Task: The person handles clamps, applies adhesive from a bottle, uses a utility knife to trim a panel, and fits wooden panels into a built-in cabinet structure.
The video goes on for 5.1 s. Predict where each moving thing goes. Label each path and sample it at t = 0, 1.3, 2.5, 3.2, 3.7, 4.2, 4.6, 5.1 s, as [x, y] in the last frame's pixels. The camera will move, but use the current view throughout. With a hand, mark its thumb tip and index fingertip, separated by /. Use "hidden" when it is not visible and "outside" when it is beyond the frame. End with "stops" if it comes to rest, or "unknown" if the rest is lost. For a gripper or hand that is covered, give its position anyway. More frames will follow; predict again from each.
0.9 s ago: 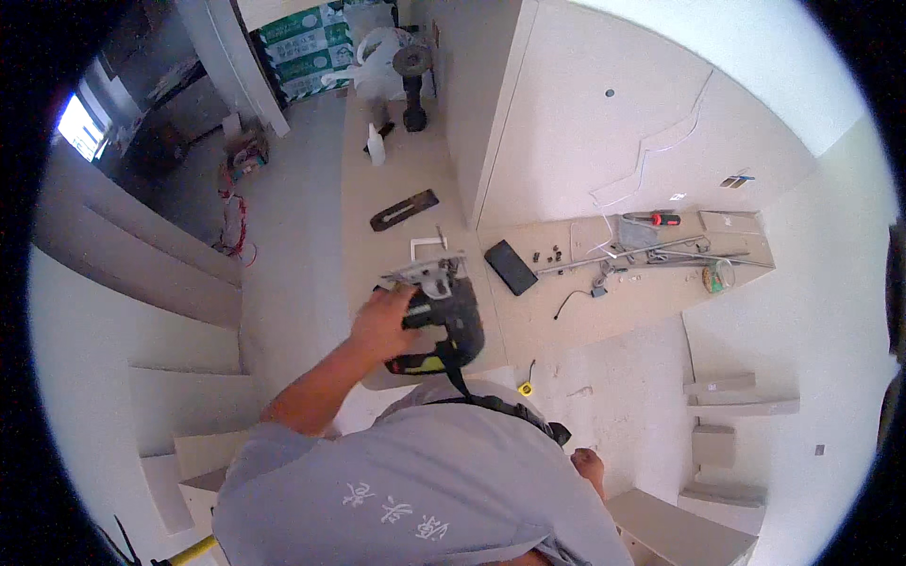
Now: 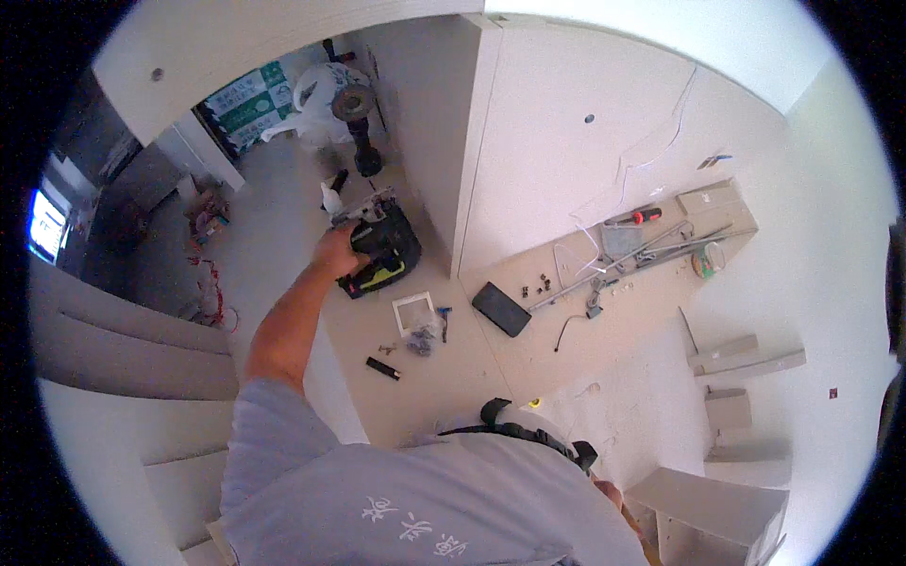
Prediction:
left hand: [366, 259]/[360, 223] [358, 228]/[354, 201] [465, 203]/[421, 161] [453, 143]/[397, 89] [481, 50]/[462, 15] [438, 36]/[406, 8] [448, 39]/[415, 7] [462, 55]/[443, 20]
right hand: [593, 488]/[596, 487] [578, 486]/[581, 480] [577, 474]/[574, 474] [585, 471]/[585, 468] [614, 492]/[616, 486] [631, 474]/[630, 475] [750, 418]/[753, 412] unknown

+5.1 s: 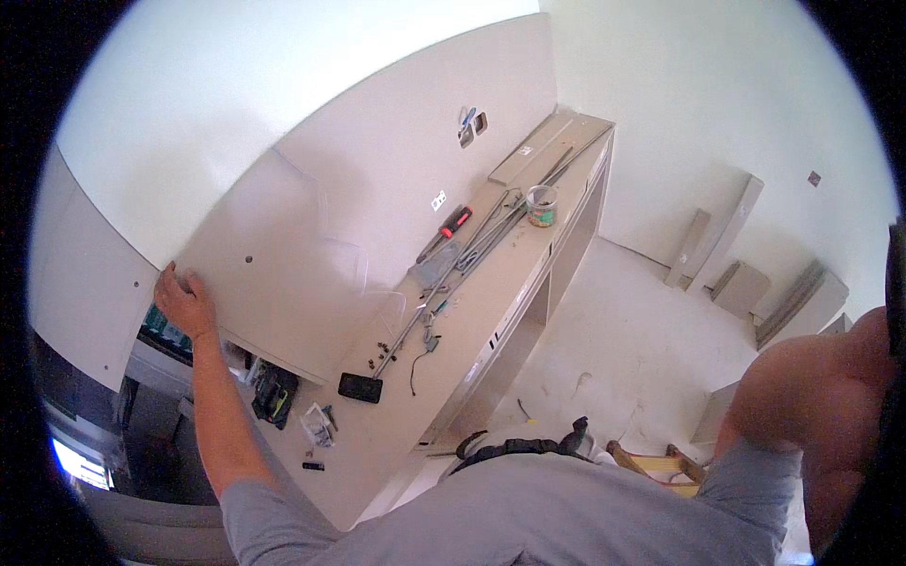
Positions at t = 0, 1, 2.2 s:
left hand: [187, 273]/[170, 265] [187, 261]/[170, 250] [466, 473]/[474, 471]
right hand: [820, 362]/[859, 263] [845, 377]/[880, 316] [571, 439]/[572, 431]

